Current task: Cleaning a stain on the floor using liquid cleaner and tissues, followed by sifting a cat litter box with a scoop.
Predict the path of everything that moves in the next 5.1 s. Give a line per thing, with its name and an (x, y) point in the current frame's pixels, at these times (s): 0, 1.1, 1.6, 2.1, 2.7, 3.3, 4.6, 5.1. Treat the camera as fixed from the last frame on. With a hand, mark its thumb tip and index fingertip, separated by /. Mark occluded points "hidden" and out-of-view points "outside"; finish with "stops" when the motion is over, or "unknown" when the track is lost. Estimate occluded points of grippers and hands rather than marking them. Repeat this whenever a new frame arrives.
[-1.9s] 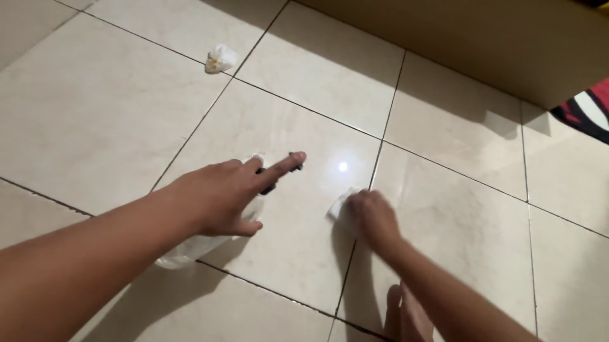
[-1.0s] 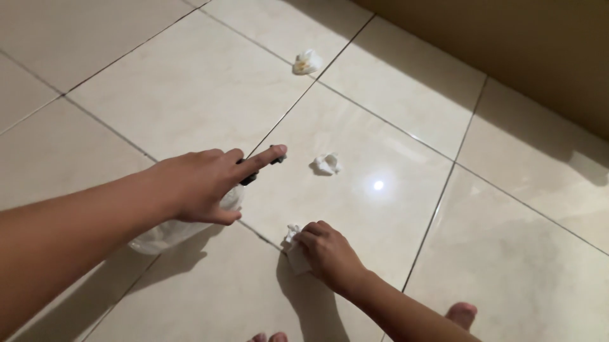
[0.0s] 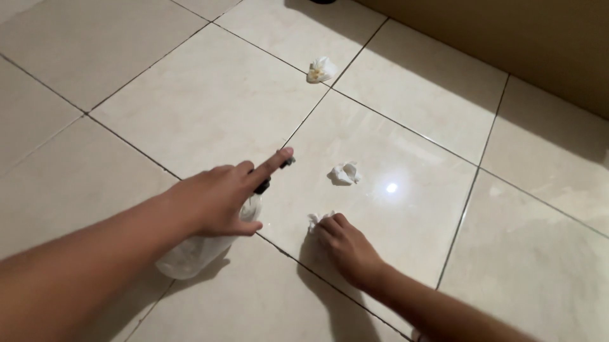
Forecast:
clear pump bottle with black nozzle: (215, 236) (193, 137) (188, 135) (189, 125) (193, 148) (202, 132) (225, 12) outside
crumpled white tissue wad: (319, 224) (298, 150) (292, 136) (252, 180) (310, 130) (334, 141) (308, 55) outside
yellow-stained crumpled tissue: (321, 69) (321, 69) (321, 69) (321, 69) (321, 69) (321, 69) (303, 65) hidden
left hand: (255, 230)/(291, 145) (227, 133)/(232, 57) (224, 125)/(225, 49) (222, 119)/(229, 38) (227, 145)/(258, 75) (237, 126)/(262, 52) (248, 29)/outside outside
right hand: (328, 245)/(316, 229) (311, 165)/(298, 157) (307, 146)/(295, 140) (267, 187)/(257, 181) (314, 127)/(309, 125) (337, 148)/(333, 144) (306, 56)/(316, 58) outside

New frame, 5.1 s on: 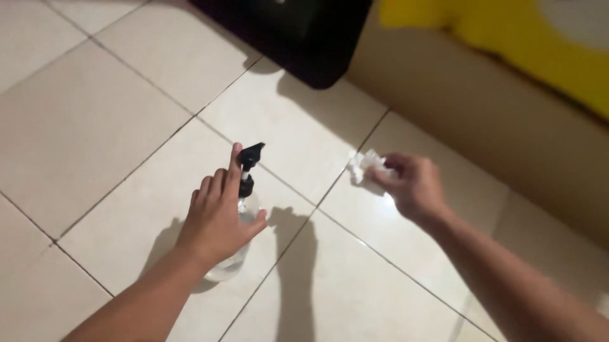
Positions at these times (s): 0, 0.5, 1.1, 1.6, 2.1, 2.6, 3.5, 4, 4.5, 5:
clear pump bottle with black nozzle: (238, 223) (195, 16) outside outside outside outside outside outside outside outside
crumpled white tissue wad: (367, 168) (379, 9) outside outside (248, 22) outside hidden hidden hidden hidden
dark slotted litter scoop: hidden hidden hidden hidden hidden hidden outside (297, 94) (299, 98) (316, 95)
left hand: (263, 215)/(231, 144) (235, 1)/outside outside outside outside outside outside outside outside outside
right hand: (370, 170)/(378, 163) outside/(399, 0) outside outside (251, 12)/(265, 24) outside/(277, 6) outside (304, 96)/(302, 115) (305, 100)/(304, 119) (321, 102)/(323, 110)

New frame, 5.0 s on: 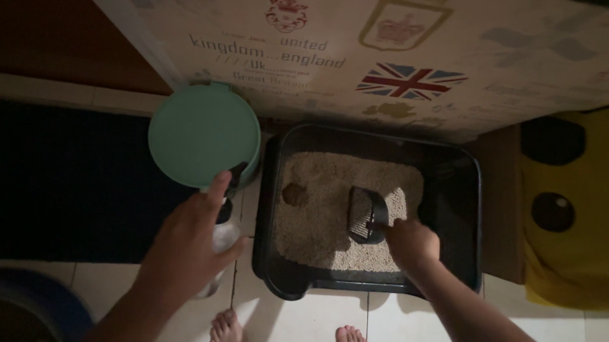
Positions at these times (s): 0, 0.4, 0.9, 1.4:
dark slotted litter scoop: (367, 216) (356, 229) (344, 230) (385, 215)
right hand: (391, 235)/(393, 232) (373, 245)/(388, 262) (364, 244)/(380, 263) (403, 233)/(416, 252)

